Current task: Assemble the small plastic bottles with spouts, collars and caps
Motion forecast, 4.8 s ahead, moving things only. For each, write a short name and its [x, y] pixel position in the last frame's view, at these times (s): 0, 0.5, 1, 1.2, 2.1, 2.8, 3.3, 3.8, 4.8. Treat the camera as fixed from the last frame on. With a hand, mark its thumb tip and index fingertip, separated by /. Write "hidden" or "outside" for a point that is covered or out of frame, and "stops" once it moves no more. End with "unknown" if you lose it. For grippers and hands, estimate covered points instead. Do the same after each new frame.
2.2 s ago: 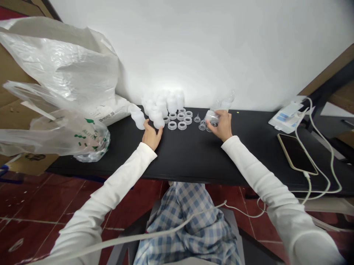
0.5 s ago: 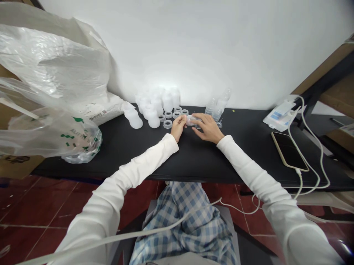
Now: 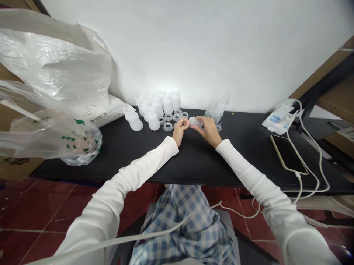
clear bottle cap: [197, 123] [193, 126] [201, 121] [197, 122] [223, 107] [221, 110] stops
translucent collar ring: [192, 122] [188, 125] [195, 121] [192, 121] hidden [186, 126] [189, 121] [190, 125] [191, 131]
clear pointed spout: hidden hidden [198, 122] hidden hidden [186, 126] [193, 121] [194, 127] [222, 114]
right hand: [192, 127]/[194, 120] [195, 130]/[188, 131] [197, 123]/[198, 117] [194, 126]/[192, 121] [218, 112]/[224, 102] [218, 113]/[222, 107] [212, 117]/[211, 111] [194, 129]/[195, 131] [222, 113]/[220, 113]

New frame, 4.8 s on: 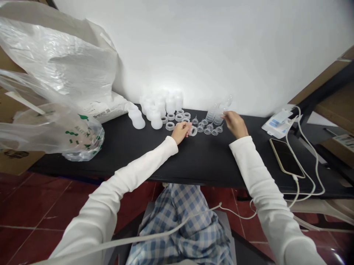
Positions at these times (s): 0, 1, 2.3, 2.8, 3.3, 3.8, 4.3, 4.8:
frosted plastic bottle: [225, 107] [225, 107] [192, 122] [183, 122] [182, 122] [185, 123] [179, 118] [181, 115]
translucent collar ring: [193, 131] [187, 129] hidden hidden hidden hidden [184, 127] [184, 127]
clear pointed spout: [224, 116] [225, 125] stops
clear bottle cap: hidden hidden [212, 113] [204, 121] [203, 126] [202, 125] [216, 114] [224, 115]
translucent collar ring: hidden hidden [206, 115] [196, 121] [196, 123] [197, 124] [192, 115] [191, 107]
clear pointed spout: hidden hidden hidden [201, 121] [201, 125] [201, 125] [199, 114] [196, 103]
left hand: [192, 123]/[186, 130] [188, 131]/[191, 131] [196, 130]/[189, 116] unknown
right hand: [223, 115]/[222, 115] [239, 106]/[236, 102] [215, 104]/[209, 108] [198, 120]/[201, 120] [206, 124]/[203, 123] [202, 123]/[199, 120] [213, 119]/[209, 116] [218, 114]/[224, 109]

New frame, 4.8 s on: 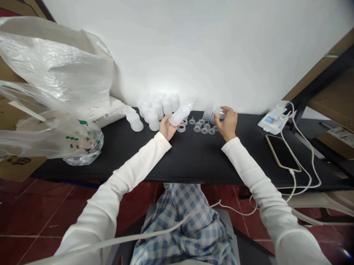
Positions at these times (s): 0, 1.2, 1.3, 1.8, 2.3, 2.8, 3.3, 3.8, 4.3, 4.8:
frosted plastic bottle: [178, 116] [181, 121] [181, 121] [183, 122] [187, 128] [184, 119] [179, 106] [184, 102] stops
clear bottle cap: [220, 114] [231, 110] [231, 109] [221, 110] [218, 110] stops
translucent collar ring: [188, 108] [185, 109] [186, 110] [189, 112] [198, 126] [209, 115] [215, 114] [216, 115] [212, 119] [198, 125]
clear pointed spout: [192, 104] [186, 104] [187, 104] [191, 106] [201, 126] [212, 113] [218, 114] [220, 114] [214, 118] [201, 124]
left hand: [172, 114]/[177, 113] [180, 122]/[183, 115] [180, 122]/[183, 116] [182, 124]/[185, 117] [185, 135]/[193, 124] [184, 128]/[184, 114] [184, 112]/[177, 103] [189, 110]/[183, 103] [185, 112]/[186, 109] [197, 122]/[197, 126]
right hand: [214, 114]/[219, 108] [222, 110]/[232, 103] [224, 109]/[233, 102] [218, 112]/[222, 104] [200, 124]/[196, 121] [211, 119]/[207, 114] [208, 118]/[213, 109] [209, 118]/[215, 109] [203, 120]/[208, 116] [204, 119]/[202, 123]

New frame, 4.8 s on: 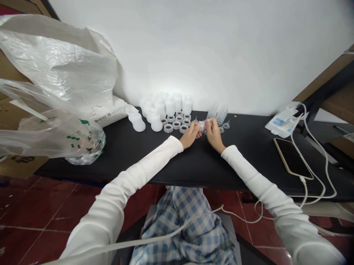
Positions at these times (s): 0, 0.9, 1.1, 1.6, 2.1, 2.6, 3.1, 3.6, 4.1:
translucent collar ring: [201, 126] [197, 131] [197, 131] [199, 133] [195, 133] [190, 129] stops
clear pointed spout: [205, 126] [200, 131] [200, 131] [234, 123] stops
left hand: [200, 123]/[200, 127] [201, 121]/[197, 134] [199, 120]/[192, 131] [199, 139]/[198, 130] [195, 138]/[197, 130] [191, 132]/[189, 128] [195, 137]/[196, 140] [195, 137]/[196, 140] [192, 132]/[195, 127]
right hand: [208, 120]/[206, 124] [202, 133]/[197, 134] [207, 130]/[203, 131] [234, 116]/[236, 115] [239, 112]/[237, 116] [215, 122]/[216, 129] [201, 133]/[202, 136] [205, 129]/[207, 134] [235, 117]/[235, 117]

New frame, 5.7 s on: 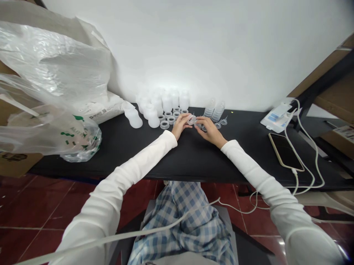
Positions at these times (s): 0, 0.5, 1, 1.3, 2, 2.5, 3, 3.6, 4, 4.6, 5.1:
left hand: [189, 116]/[190, 115] [193, 120]/[192, 118] [192, 117]/[187, 117] [195, 119]/[190, 120] [196, 126]/[190, 120] [194, 126]/[190, 120] [196, 124]/[190, 120] [198, 124]/[190, 123] stops
right hand: [196, 128]/[194, 124] [196, 126]/[197, 123] [196, 125]/[197, 118] [195, 125]/[198, 118] [194, 125]/[195, 120] [192, 124]/[195, 121] [192, 124]/[192, 120] [194, 124]/[194, 122] stops

